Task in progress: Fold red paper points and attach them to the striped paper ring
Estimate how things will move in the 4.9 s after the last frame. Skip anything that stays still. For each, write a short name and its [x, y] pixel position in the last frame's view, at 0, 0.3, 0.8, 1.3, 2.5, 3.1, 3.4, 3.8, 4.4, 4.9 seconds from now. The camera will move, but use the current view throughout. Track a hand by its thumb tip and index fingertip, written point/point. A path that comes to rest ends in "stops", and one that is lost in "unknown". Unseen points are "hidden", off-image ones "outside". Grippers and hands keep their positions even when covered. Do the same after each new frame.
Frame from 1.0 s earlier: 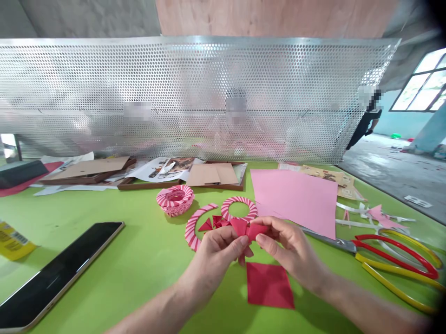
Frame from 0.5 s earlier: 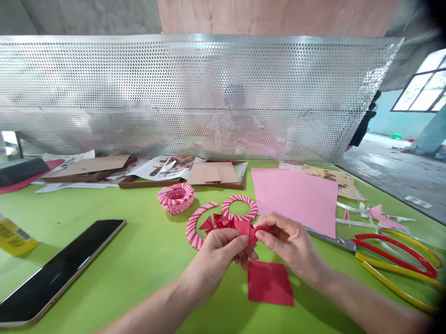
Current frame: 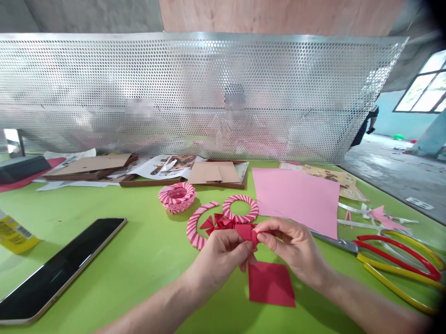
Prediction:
left hand: [257, 243]/[259, 260] [259, 245]/[258, 265] [259, 246]/[257, 266] [257, 242]/[258, 258] [259, 249]/[260, 262] [261, 250]/[261, 259] [258, 245]/[260, 260] [265, 250]/[267, 257] [258, 241]/[258, 250] [240, 223]/[250, 245]
right hand: [259, 238]/[256, 237] [259, 237]/[256, 240] [259, 236]/[256, 240] [263, 238]/[260, 239] [259, 242]/[260, 248] [257, 241]/[257, 236] [255, 242]/[253, 248] [257, 238]/[263, 254] stops

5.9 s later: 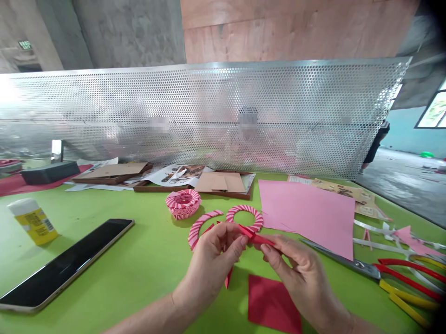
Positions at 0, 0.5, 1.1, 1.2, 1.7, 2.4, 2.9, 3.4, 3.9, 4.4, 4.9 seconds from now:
red paper piece: [255, 238] [252, 238] [261, 235] [255, 242] [248, 239] [198, 192] [215, 201] [247, 237] [248, 241] [246, 240] [247, 238]
small folded red paper point: [229, 276] [229, 276] [229, 276] [229, 276] [229, 276] [230, 292] [256, 249] hidden hidden hidden hidden
left hand: [250, 237]/[249, 240] [249, 236]/[247, 251] [259, 249]/[260, 253] [252, 239]/[256, 258] [248, 236]/[256, 248] [201, 190]/[204, 198] [221, 202]/[225, 211] [246, 233]/[250, 247] [254, 246]/[255, 262] [254, 245]/[256, 264] [254, 244]/[253, 271]
right hand: [263, 253]/[252, 240] [261, 245]/[250, 247] [271, 243]/[259, 230] [270, 251]/[255, 236] [268, 256]/[253, 250] [234, 280]/[228, 285] [253, 220]/[244, 213] [264, 256]/[254, 258] [270, 263]/[260, 262] [265, 258]/[257, 259] [259, 250]/[260, 227]

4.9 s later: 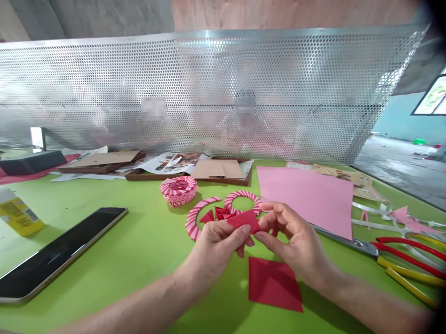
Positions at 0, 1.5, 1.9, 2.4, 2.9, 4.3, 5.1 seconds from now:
red paper piece: [245, 222] [248, 221] [246, 223] [245, 223] [245, 228] [242, 228] [243, 231]
left hand: [253, 227]/[253, 254] [246, 220]/[251, 234] [247, 223]/[251, 235] [245, 223]/[249, 234] [249, 227]/[255, 241] [257, 232]/[254, 249] [258, 236]/[254, 250]
right hand: [258, 233]/[259, 210] [257, 232]/[260, 244] [260, 233]/[258, 244] [266, 239]/[258, 238] [268, 243]/[260, 244] [258, 230]/[259, 216] [259, 232]/[263, 245]

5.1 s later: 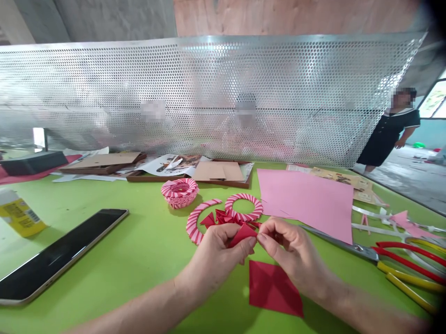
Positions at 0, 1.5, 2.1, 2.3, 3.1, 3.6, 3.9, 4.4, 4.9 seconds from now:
red paper piece: [244, 235] [246, 230] [255, 231] [255, 233] [254, 227] [253, 222] [253, 221] [258, 225] [253, 223]
left hand: [259, 239]/[255, 254] [255, 233]/[256, 246] [251, 228]/[249, 243] [253, 236]/[249, 252] [255, 234]/[248, 251] [252, 230]/[249, 248] [254, 231]/[251, 248] [256, 236]/[251, 252] [247, 233]/[246, 240]
right hand: [260, 236]/[264, 249] [262, 230]/[262, 247] [268, 224]/[277, 240] [268, 224]/[273, 239] [262, 245]/[255, 247] [256, 242]/[254, 243] [255, 240]/[258, 243] [253, 236]/[261, 207] [264, 232]/[265, 204]

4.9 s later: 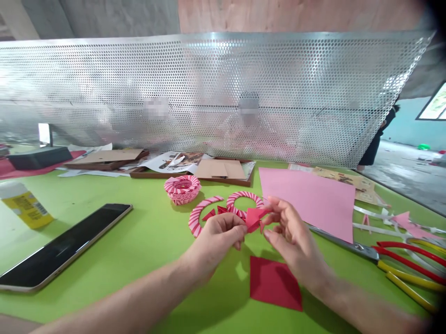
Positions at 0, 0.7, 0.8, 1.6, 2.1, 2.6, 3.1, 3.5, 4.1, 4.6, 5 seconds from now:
red paper piece: [255, 219] [261, 234] [261, 234] [257, 229] [259, 226] [265, 230] [264, 226] [259, 226] [253, 225] [253, 227] [258, 240]
left hand: [249, 229]/[248, 235] [250, 245]/[250, 247] [249, 245]/[249, 248] [251, 238]/[253, 248] [255, 235]/[253, 248] [257, 235]/[253, 245] [258, 238]/[256, 240] [251, 224]/[245, 237] [256, 227]/[252, 237] [252, 224]/[253, 238] [258, 242]/[252, 256]
right hand: [266, 228]/[267, 201] [265, 246]/[259, 243] [265, 246]/[259, 245] [259, 237]/[259, 242] [262, 235]/[261, 243] [260, 234]/[266, 226] [262, 228]/[266, 214] [275, 213]/[264, 213] [258, 232]/[259, 245] [254, 234]/[252, 243] [258, 232]/[260, 239]

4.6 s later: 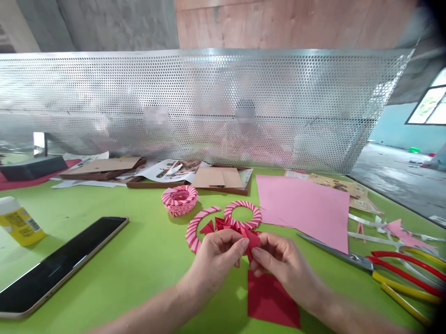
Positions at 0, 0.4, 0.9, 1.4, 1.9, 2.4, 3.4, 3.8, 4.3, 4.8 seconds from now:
red paper piece: [251, 241] [255, 255] [253, 244] [253, 241] [255, 246] [252, 249] [254, 240] [257, 243] [257, 243] [253, 249]
left hand: [250, 238]/[251, 253] [255, 257]/[250, 272] [251, 249]/[245, 267] [257, 249]/[249, 270] [258, 253]/[245, 273] [256, 249]/[250, 268] [253, 246]/[257, 250] [253, 248]/[263, 248] [253, 249]/[256, 261] [255, 254]/[259, 260]
right hand: [252, 249]/[249, 259] [255, 247]/[258, 254] [255, 248]/[256, 258] [257, 248]/[256, 255] [256, 252]/[257, 257] [259, 253]/[249, 248] [266, 249]/[254, 229] [265, 250]/[258, 250] [263, 254]/[255, 239] [261, 252]/[260, 259]

